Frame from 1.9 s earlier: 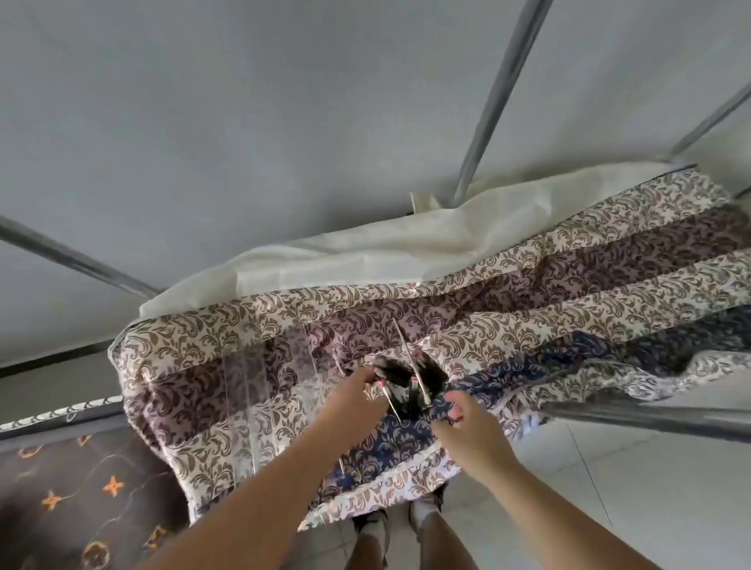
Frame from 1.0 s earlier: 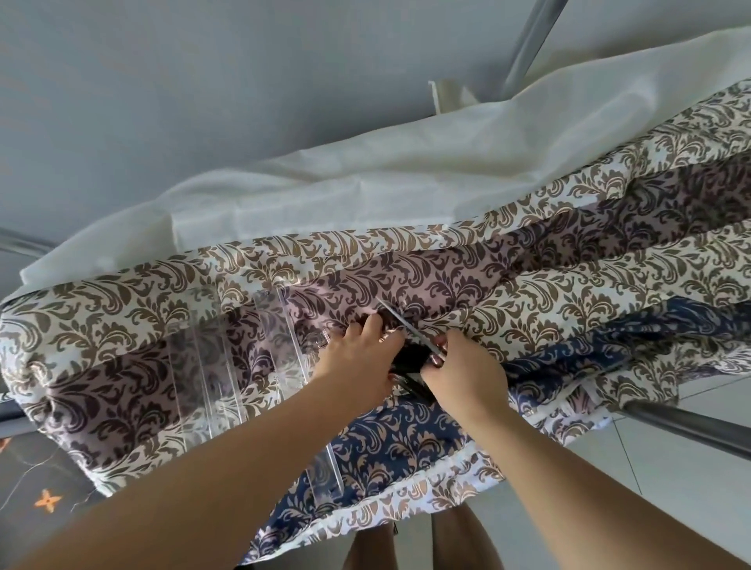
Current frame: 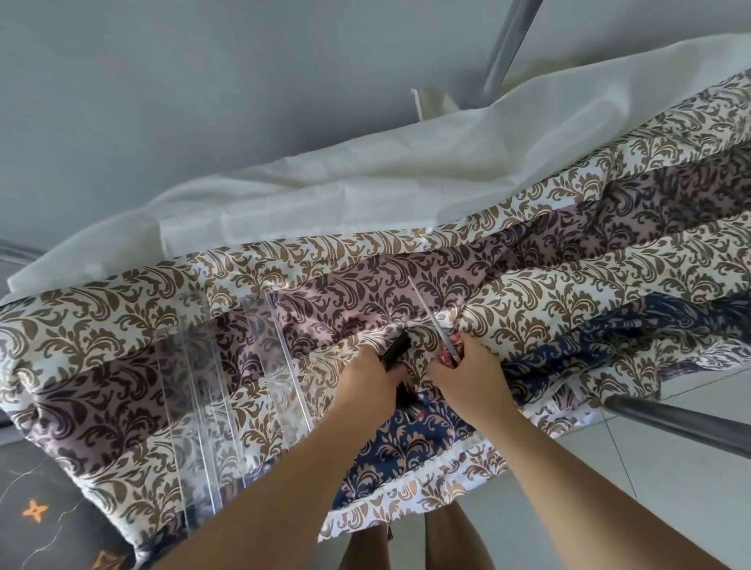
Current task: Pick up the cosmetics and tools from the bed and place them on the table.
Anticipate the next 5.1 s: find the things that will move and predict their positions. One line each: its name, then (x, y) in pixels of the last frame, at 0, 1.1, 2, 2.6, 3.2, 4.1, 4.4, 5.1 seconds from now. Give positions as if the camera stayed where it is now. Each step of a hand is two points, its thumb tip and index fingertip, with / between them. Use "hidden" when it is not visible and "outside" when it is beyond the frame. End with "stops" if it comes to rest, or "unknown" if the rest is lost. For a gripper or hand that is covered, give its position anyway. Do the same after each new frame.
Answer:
bunch of black lipsticks: (397, 367) (120, 539) hidden hidden hidden hidden hidden hidden
bunch of lipsticks with a makeup brush: (451, 349) outside hidden hidden hidden hidden hidden hidden
left hand: (398, 365)/(379, 364) (139, 524)/(155, 472) unknown
right hand: (432, 363)/(444, 366) outside/(458, 568) unknown

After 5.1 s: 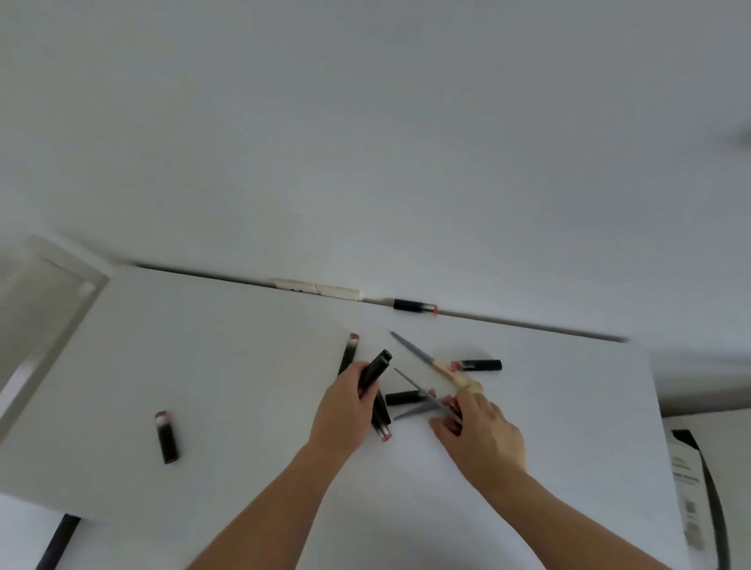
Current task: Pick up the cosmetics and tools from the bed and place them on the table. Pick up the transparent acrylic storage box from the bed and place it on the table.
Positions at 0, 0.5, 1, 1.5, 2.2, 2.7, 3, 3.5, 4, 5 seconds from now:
bunch of lipsticks with a makeup brush: (452, 413) (444, 400) (446, 403) (452, 402) (452, 402) hidden hidden hidden hidden hidden
left hand: (373, 379)/(376, 374) (387, 376)/(370, 370) (377, 386)/(358, 364) (368, 386)/(352, 368) outside outside unknown
right hand: (433, 414)/(449, 408) (425, 409)/(451, 387) (425, 413)/(453, 379) (429, 413)/(454, 381) outside unknown

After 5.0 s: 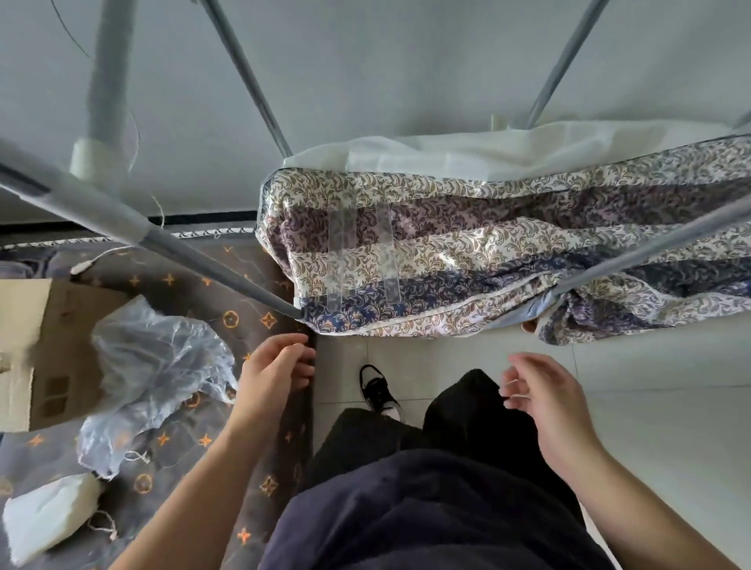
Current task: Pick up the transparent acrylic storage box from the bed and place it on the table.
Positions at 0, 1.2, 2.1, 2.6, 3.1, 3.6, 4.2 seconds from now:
long clear acrylic tray: (334, 253) (351, 262) (348, 244) (343, 245) (421, 330) outside outside
long clear acrylic tray: (350, 247) (363, 246) (364, 222) (375, 235) (462, 332) outside outside
long clear acrylic tray: (387, 250) (381, 254) (436, 229) (496, 293) (619, 476) outside outside
clear acrylic side panel: hidden hidden (421, 232) (470, 285) (578, 455) outside outside
clear acrylic side panel: hidden hidden (422, 235) (471, 291) (578, 463) outside outside
left hand: (297, 348)/(308, 341) (376, 262)/(353, 258) (365, 253)/(360, 245) (379, 267)/(367, 250) (451, 379)/(443, 341) outside outside
right hand: (512, 360)/(507, 362) (375, 248)/(382, 259) (427, 218)/(424, 222) (490, 272)/(483, 266) (617, 444)/(591, 442) outside outside

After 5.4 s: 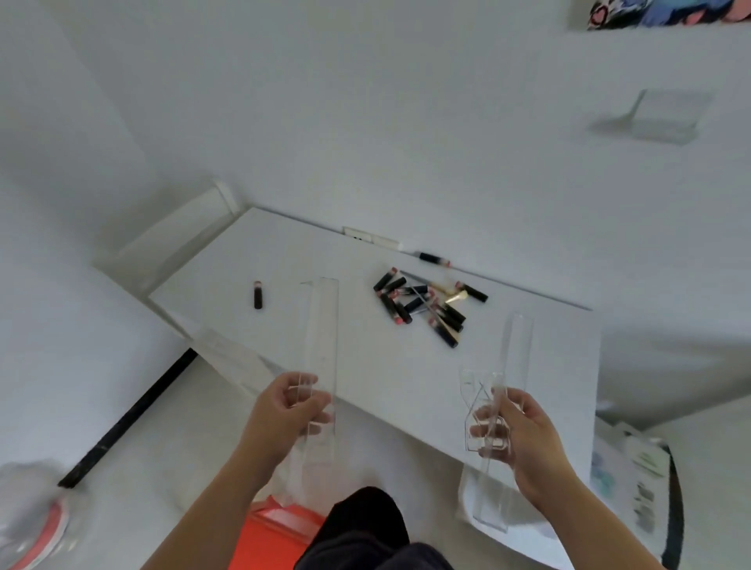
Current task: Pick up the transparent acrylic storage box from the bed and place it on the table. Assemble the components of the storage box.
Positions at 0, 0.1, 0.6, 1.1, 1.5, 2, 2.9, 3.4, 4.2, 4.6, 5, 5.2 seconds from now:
long clear acrylic tray: (303, 388) (308, 374) (319, 299) (338, 276) (336, 279) (324, 291) (303, 299) stops
long clear acrylic tray: (322, 371) (329, 355) (334, 278) (346, 267) (351, 274) (337, 296) stops
long clear acrylic tray: (505, 421) (503, 410) (474, 367) (459, 346) (446, 339) (446, 352) (462, 342) (466, 342) (409, 280) (382, 279) (369, 282) (371, 284)
clear acrylic side panel: (482, 409) (483, 399) (464, 365) (456, 339) (445, 319) (436, 332) (410, 325) (425, 329) (361, 273) (339, 264) (338, 271) (335, 271)
clear acrylic side panel: (486, 414) (486, 403) (463, 366) (454, 340) (444, 320) (430, 337) stops
left hand: (326, 396)/(317, 382) (331, 380)/(322, 367) (336, 305)/(333, 299) (345, 297)/(340, 287) (347, 285)/(339, 279) (336, 284)/(332, 261) (399, 320)/(398, 316) (427, 334)/(424, 318) (353, 265)/(354, 268) (340, 262)/(335, 252) (338, 260)/(344, 257) (335, 261)/(343, 255)
right hand: (496, 389)/(488, 398) (494, 382)/(486, 390) (475, 346)/(470, 351) (462, 334)/(460, 334) (449, 321)/(454, 322) (453, 333)/(454, 332) (464, 323)/(467, 320) (470, 326)/(472, 319) (411, 267)/(409, 257) (388, 277)/(382, 266) (376, 286)/(369, 274) (377, 286)/(369, 276)

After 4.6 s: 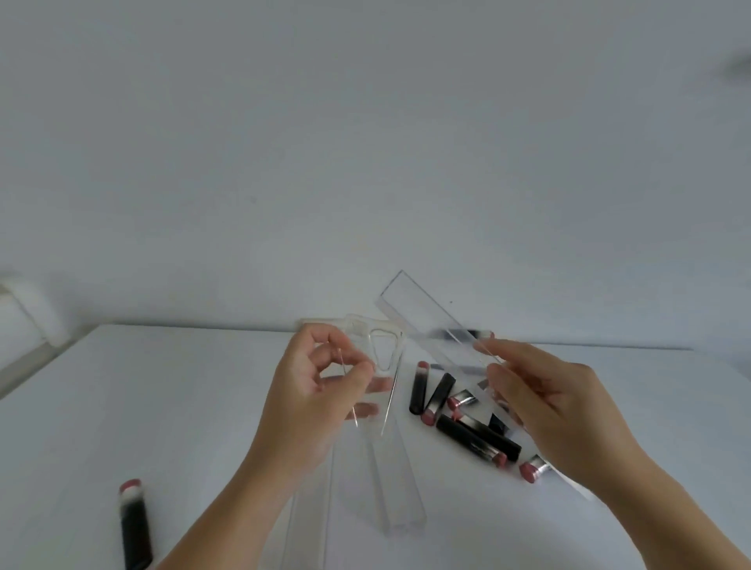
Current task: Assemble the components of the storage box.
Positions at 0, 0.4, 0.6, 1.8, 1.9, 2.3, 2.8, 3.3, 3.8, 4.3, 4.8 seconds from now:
long clear acrylic tray: (483, 376) (466, 390) (471, 394) (489, 405) (493, 406) (497, 408) (450, 366) (440, 355) (441, 351) (447, 350) (456, 361)
clear acrylic side panel: (368, 370) (369, 386) (364, 387) (357, 373) (357, 373) (352, 385) (318, 385) (317, 385) stops
clear acrylic side panel: (586, 468) (586, 468) (586, 468) (586, 468) (586, 468) (586, 468) (586, 468) (580, 434) (638, 425) (598, 393) (618, 417)
left hand: (367, 365)/(352, 346) (366, 362)/(378, 351) (364, 365)/(374, 347) (362, 352)/(373, 319) (360, 355)/(373, 320) (360, 360)/(370, 347) (312, 340)/(333, 345) (305, 338)/(327, 347) (306, 339)/(330, 346) (309, 341)/(337, 347) (310, 349)/(334, 355)
right hand: (495, 367)/(474, 347) (494, 392)/(456, 372) (489, 393)/(455, 376) (493, 391)/(460, 375) (493, 393)/(459, 375) (485, 393)/(458, 378) (601, 359)/(578, 339) (547, 442)/(576, 414) (640, 392)/(618, 391) (606, 358)/(558, 363) (613, 372)/(570, 382)

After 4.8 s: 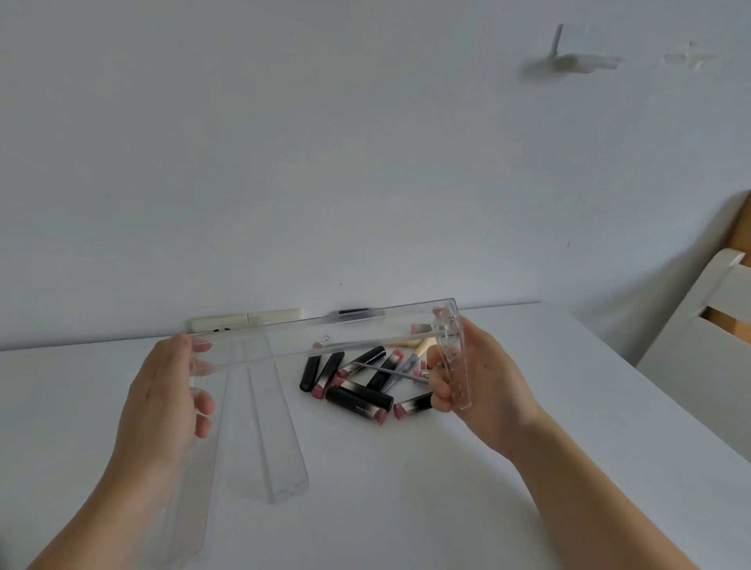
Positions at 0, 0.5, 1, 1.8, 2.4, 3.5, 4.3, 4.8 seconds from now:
long clear acrylic tray: (275, 417) (275, 417) (275, 417) (275, 417) (277, 411) (276, 300) (337, 342) (361, 391)
long clear acrylic tray: (326, 333) (333, 346) (347, 349) (377, 434) (365, 425) stops
clear acrylic side panel: (191, 383) (202, 386) (194, 408) outside outside stops
clear acrylic side panel: (454, 356) (462, 372) (478, 373) (525, 454) (495, 445) stops
left hand: (181, 343)/(212, 346) (182, 343)/(217, 349) (200, 339)/(232, 342) (241, 409)/(248, 430) (270, 351)/(252, 361) (276, 287)/(238, 274) (344, 308)/(331, 339) (163, 379)/(171, 410)
right hand: (451, 321)/(428, 337) (458, 321)/(443, 333) (476, 321)/(458, 329) (504, 385)/(510, 422) (504, 372)/(505, 408) (500, 384)/(506, 424) (423, 384)/(431, 319) (447, 424)/(434, 386)

